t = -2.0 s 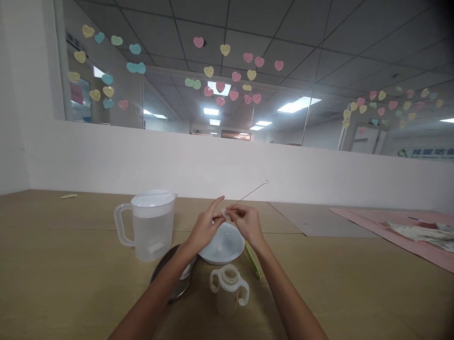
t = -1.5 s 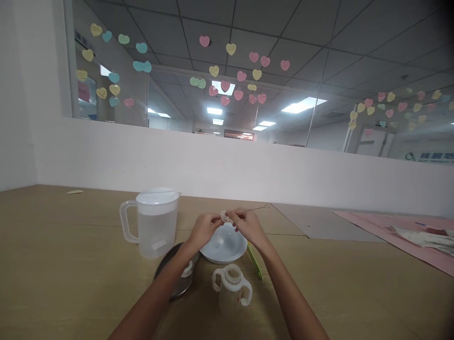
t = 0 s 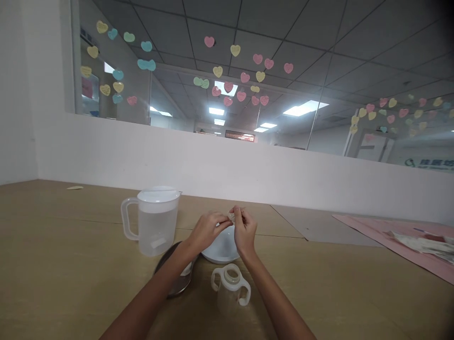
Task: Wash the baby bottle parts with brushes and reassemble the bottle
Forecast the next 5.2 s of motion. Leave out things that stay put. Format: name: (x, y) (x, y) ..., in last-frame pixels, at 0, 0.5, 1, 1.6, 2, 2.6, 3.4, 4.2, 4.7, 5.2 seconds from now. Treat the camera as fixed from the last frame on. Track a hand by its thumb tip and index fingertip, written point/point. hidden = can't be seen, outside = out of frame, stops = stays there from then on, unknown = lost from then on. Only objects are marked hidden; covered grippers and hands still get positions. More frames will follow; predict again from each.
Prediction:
thin wire straw brush: hidden hidden (231, 235) (221, 240) (216, 243) stops
bottle straw with disc and weight: (231, 216) (224, 218) (226, 219) (226, 223) (225, 246) (236, 212) (220, 246) (221, 264) (225, 288) (225, 288)
white bottle collar with nipple: (187, 269) (187, 269) (187, 269) (187, 269) (187, 269) (187, 269) (176, 242) (220, 232) (229, 235) (232, 242)
clear baby bottle with handles: (231, 290) (231, 290) (231, 290) (231, 290) (231, 290) (231, 290) (231, 290) (224, 275) (222, 281) (243, 286)
left hand: (233, 221)/(232, 227) (226, 218)/(224, 228) (227, 220)/(228, 227) (225, 233)/(220, 239) (194, 259)/(200, 248) (187, 266)/(193, 259) (175, 239)/(180, 240) (218, 219)/(213, 230) (226, 231)/(225, 235) unknown
right hand: (241, 206)/(234, 213) (299, 202)/(292, 209) (243, 225)/(242, 224) (224, 223)/(223, 227) (227, 248)/(227, 250) (233, 208)/(229, 213) (218, 253)/(218, 260) (221, 268)/(219, 266) (228, 266)/(236, 243) (249, 256)/(248, 247)

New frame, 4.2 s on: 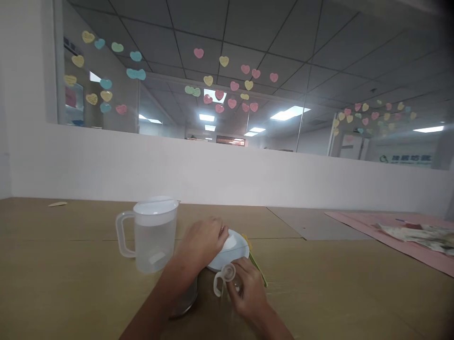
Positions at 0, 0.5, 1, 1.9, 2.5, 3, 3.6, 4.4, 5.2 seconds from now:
bottle straw with disc and weight: (228, 275) (237, 301) (237, 301) (237, 301) (237, 301) (237, 301) (237, 301) (237, 301) hidden
white bottle collar with nipple: (228, 241) (236, 244) (240, 251) (249, 268) (238, 262) (227, 246) (239, 274) stops
clear baby bottle with handles: (231, 286) (229, 293) (252, 296) (234, 293) (229, 290) (231, 288) (229, 295) stops
left hand: (223, 228)/(218, 240) (231, 239)/(231, 244) unknown
right hand: (228, 280)/(226, 278) (236, 277)/(242, 251) (256, 264)/(254, 254) (238, 273)/(242, 257) (229, 273)/(233, 256) (229, 274)/(235, 265) (224, 281)/(238, 258) (222, 285)/(242, 246) (226, 283)/(237, 249)

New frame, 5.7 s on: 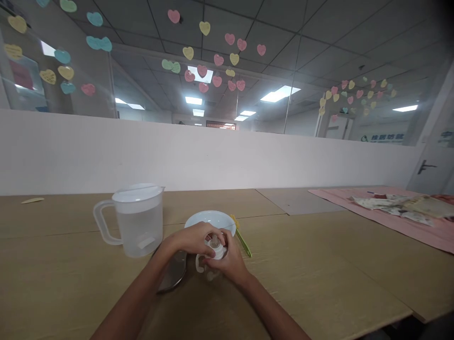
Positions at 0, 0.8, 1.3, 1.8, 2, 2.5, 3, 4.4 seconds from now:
left hand: (215, 257)/(225, 249) (183, 228)/(186, 226) (218, 239)/(226, 233) (216, 239)/(219, 230) (215, 240)/(218, 231) (213, 242)/(217, 231) (211, 251)/(217, 218) (213, 247)/(221, 230)
right hand: (206, 262)/(216, 234) (205, 261)/(216, 230) (207, 259)/(217, 231) (205, 259)/(220, 225) (206, 257)/(220, 226) (206, 255)/(220, 226) (206, 257)/(223, 225) (205, 257)/(214, 248)

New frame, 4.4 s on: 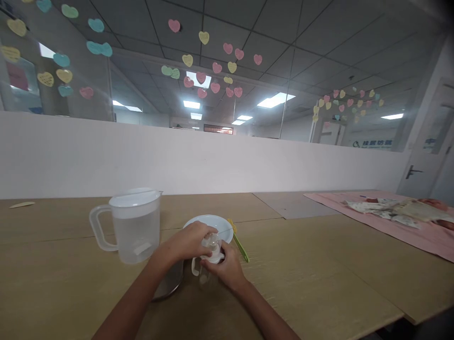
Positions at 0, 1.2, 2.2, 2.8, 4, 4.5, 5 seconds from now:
white bottle collar with nipple: (214, 255) (214, 255) (212, 256) (211, 252) (194, 216) (196, 220) (197, 220)
left hand: (212, 253)/(219, 235) (200, 249)/(209, 251) (211, 254)/(220, 240) (210, 240)/(209, 244) (190, 207)/(195, 207) (193, 211)/(194, 213) (193, 213)/(198, 215)
right hand: (203, 262)/(212, 253) (203, 265)/(208, 246) (202, 270)/(206, 247) (202, 266)/(210, 237) (214, 216)/(213, 216) (216, 221)/(215, 220) (201, 236)/(199, 215)

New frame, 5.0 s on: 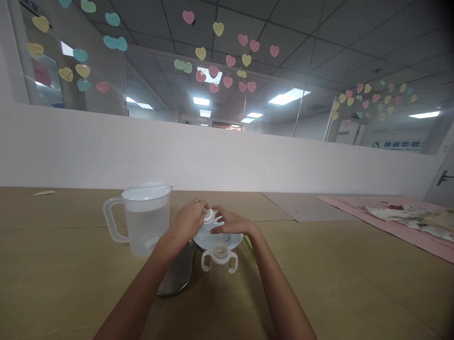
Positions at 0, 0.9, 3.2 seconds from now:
white bottle collar with nipple: (208, 217) (225, 206) (225, 239)
left hand: (204, 210)/(209, 212) (222, 203)/(223, 202) (139, 187)/(125, 194)
right hand: (211, 234)/(209, 212) (220, 216)/(220, 208) (260, 235)/(257, 236)

